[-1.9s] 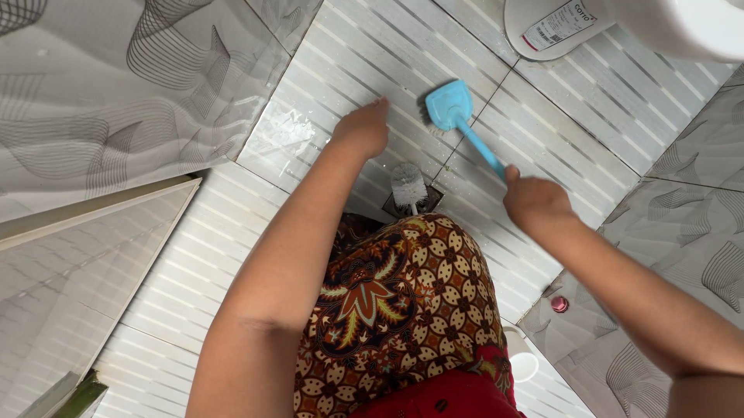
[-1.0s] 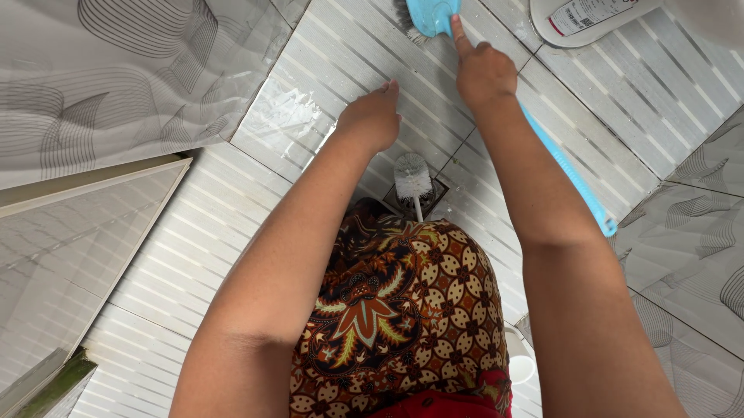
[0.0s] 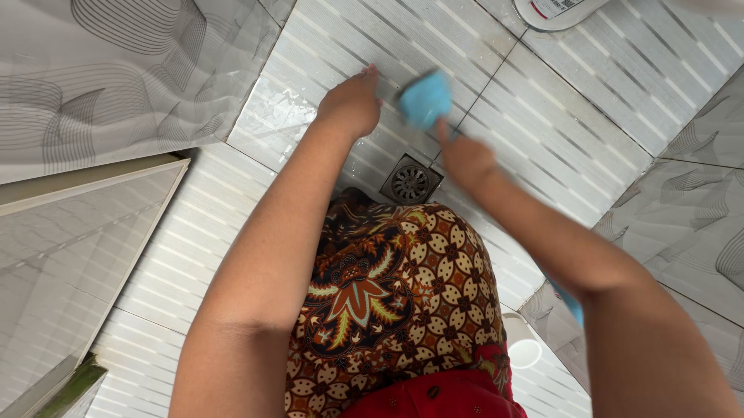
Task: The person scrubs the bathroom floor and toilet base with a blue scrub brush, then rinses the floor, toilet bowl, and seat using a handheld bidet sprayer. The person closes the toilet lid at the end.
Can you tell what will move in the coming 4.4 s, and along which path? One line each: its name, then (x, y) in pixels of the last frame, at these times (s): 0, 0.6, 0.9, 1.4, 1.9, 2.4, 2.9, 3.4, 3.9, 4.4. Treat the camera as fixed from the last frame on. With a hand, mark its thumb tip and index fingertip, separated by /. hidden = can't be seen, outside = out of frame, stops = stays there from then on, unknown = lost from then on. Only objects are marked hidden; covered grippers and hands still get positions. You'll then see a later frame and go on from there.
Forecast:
blue long-handled scrub brush: (471, 168) (450, 151) (434, 175) (452, 178) (481, 158) (515, 152) (562, 141) (530, 163) (497, 204) (513, 199)
left hand: (372, 103)/(370, 67) (369, 107)/(366, 71) (373, 106)/(369, 71) (377, 107)/(374, 70) (370, 107)/(367, 69) (352, 150)/(351, 123) (380, 166)/(381, 140) (386, 164)/(385, 136) (395, 158)/(393, 131) (390, 157)/(387, 131)
right hand: (455, 159)/(448, 121) (445, 156)/(424, 118) (439, 187)/(417, 151) (458, 186)/(442, 149) (476, 154)/(467, 116) (490, 123)/(492, 81) (530, 106)/(542, 67) (494, 113)/(506, 78) (484, 130)/(491, 95) (462, 131)/(477, 119)

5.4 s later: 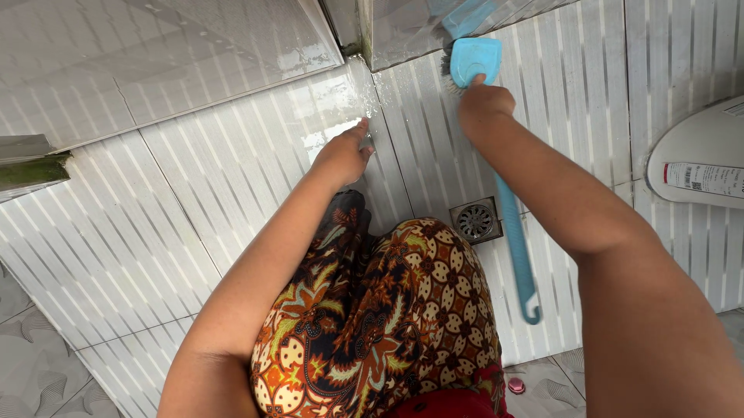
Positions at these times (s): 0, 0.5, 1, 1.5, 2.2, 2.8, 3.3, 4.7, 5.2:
blue long-handled scrub brush: (502, 174) (486, 245) (479, 228) (479, 238) (486, 215) (458, 227) (375, 111) (381, 154) (454, 88)
left hand: (368, 150)/(363, 116) (356, 156)/(352, 123) (378, 148)/(373, 115) (379, 144)/(375, 110) (388, 143)/(386, 110) (395, 125)/(395, 89) (244, 144)/(219, 101) (287, 114)/(269, 71) (304, 117)/(287, 76)
right hand: (469, 119)/(479, 73) (449, 202)/(442, 163) (439, 171)/(440, 140) (442, 187)/(438, 154) (463, 163)/(467, 121) (429, 162)/(434, 131) outside (325, 62)/(321, 10) (437, 96)/(454, 32)

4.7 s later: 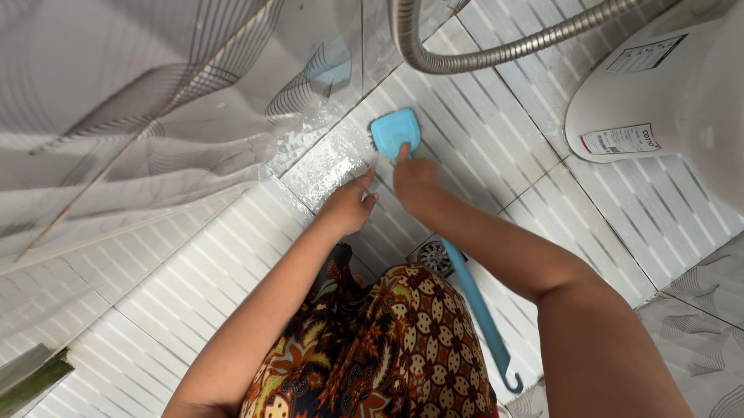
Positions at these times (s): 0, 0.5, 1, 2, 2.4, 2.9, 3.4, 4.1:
blue long-handled scrub brush: (444, 238) (517, 195) (519, 153) (447, 111) (471, 125) (509, 186) (499, 82) (535, 42)
left hand: (377, 194)/(371, 163) (389, 198)/(383, 168) (404, 209)/(398, 178) (397, 178)/(391, 165) (428, 148)/(426, 161) (513, 238)/(482, 224) (473, 138)/(448, 132) outside
right hand: (412, 161)/(416, 126) (500, 200)/(522, 153) (524, 188)/(533, 162) (446, 93)/(460, 65) (454, 154)/(491, 121) (482, 282)/(500, 246) (444, 160)/(477, 144) (492, 124)/(551, 123)

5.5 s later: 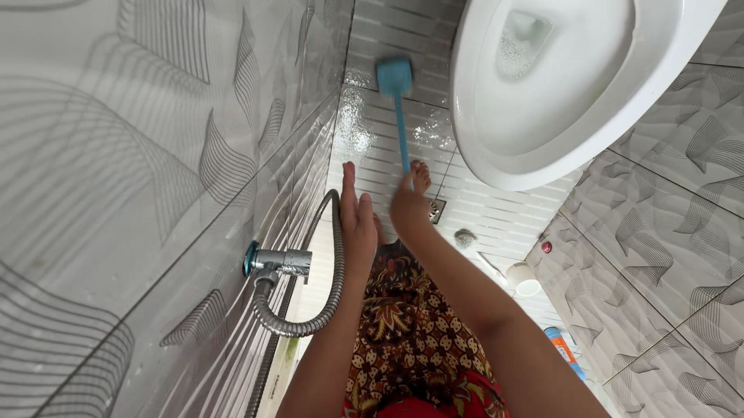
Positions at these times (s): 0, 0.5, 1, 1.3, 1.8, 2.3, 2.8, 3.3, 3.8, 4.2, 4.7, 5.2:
blue long-handled scrub brush: (400, 122) (375, 114) (397, 80) (421, 62) (419, 107) (425, 184) (438, 222) (448, 230) (448, 229) (428, 219) (410, 224) (386, 251)
left hand: (364, 192)/(348, 161) (360, 194)/(345, 163) (352, 190)/(335, 160) (364, 194)/(348, 164) (383, 213)/(373, 184) (386, 262)/(382, 237) (385, 281)/(378, 258) (403, 294)/(395, 271) (405, 300)/(395, 277) (396, 302)/(388, 282) (390, 314)/(382, 292) (372, 320)/(366, 298)
right hand: (400, 182)/(412, 153) (384, 163)/(391, 134) (397, 159)/(405, 135) (414, 138)/(430, 113) (416, 179)/(426, 150) (422, 244)/(439, 220) (441, 276)/(454, 257) (454, 277)/(467, 262) (453, 273)/(466, 261) (440, 268)/(449, 252) (432, 273)/(438, 258) (420, 288)/(424, 276)

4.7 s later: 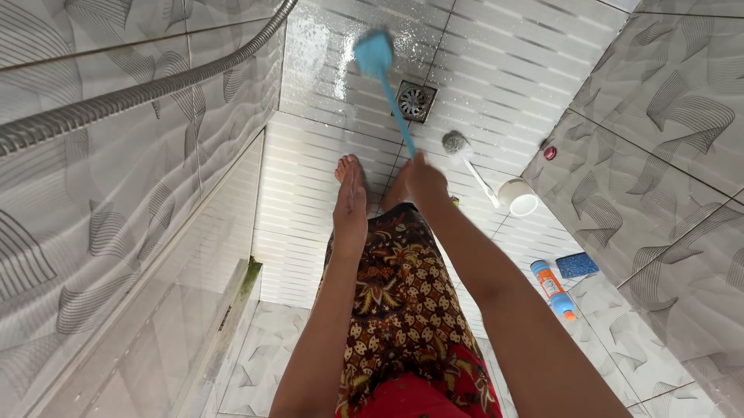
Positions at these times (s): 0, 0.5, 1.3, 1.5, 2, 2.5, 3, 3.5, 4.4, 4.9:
blue long-handled scrub brush: (393, 104) (361, 137) (427, 186) (404, 159) (464, 139) (473, 95) (450, 69) (420, 63) (473, 44) (468, 10)
left hand: (361, 190)/(353, 166) (337, 199)/(330, 174) (339, 202)/(333, 178) (361, 204)/(356, 179) (369, 203)/(364, 177) (376, 189)/(371, 164) (372, 182)/(366, 160) (363, 182)/(357, 160) (379, 168)/(370, 146) (388, 143)/(378, 123)
right hand: (417, 169)/(426, 151) (402, 186)/(407, 169) (442, 233)/(454, 221) (426, 223)/(436, 213) (447, 205)/(461, 200) (446, 159)/(454, 157) (434, 141)/(441, 138) (420, 143)/(429, 138) (476, 113)/(491, 106) (481, 87)/(495, 74)

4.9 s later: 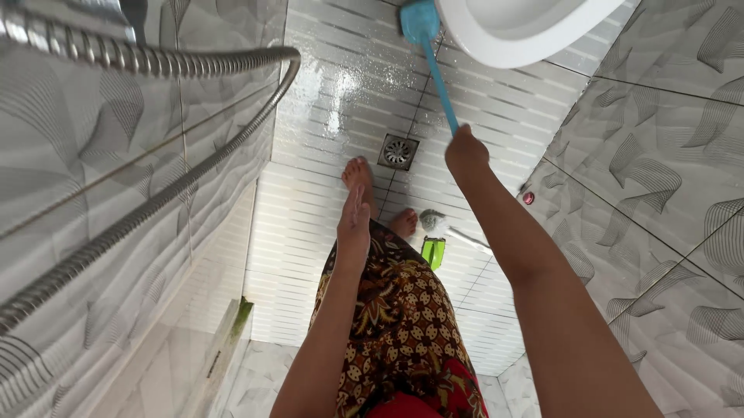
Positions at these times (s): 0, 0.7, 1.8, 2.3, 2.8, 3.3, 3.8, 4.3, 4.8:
blue long-handled scrub brush: (437, 77) (436, 94) (315, 53) (313, 109) (337, 152) (349, 209) outside outside outside
left hand: (366, 204)/(357, 184) (350, 199)/(341, 174) (291, 189)/(286, 173) (292, 200)/(288, 181) (295, 223)/(289, 203) (336, 284)/(333, 253) outside outside outside
right hand: (454, 142)/(466, 130) (430, 149)/(441, 142) (326, 128)/(328, 130) (325, 189)/(332, 180) (359, 201)/(359, 177) (370, 239)/(372, 226) outside/(324, 407) unknown

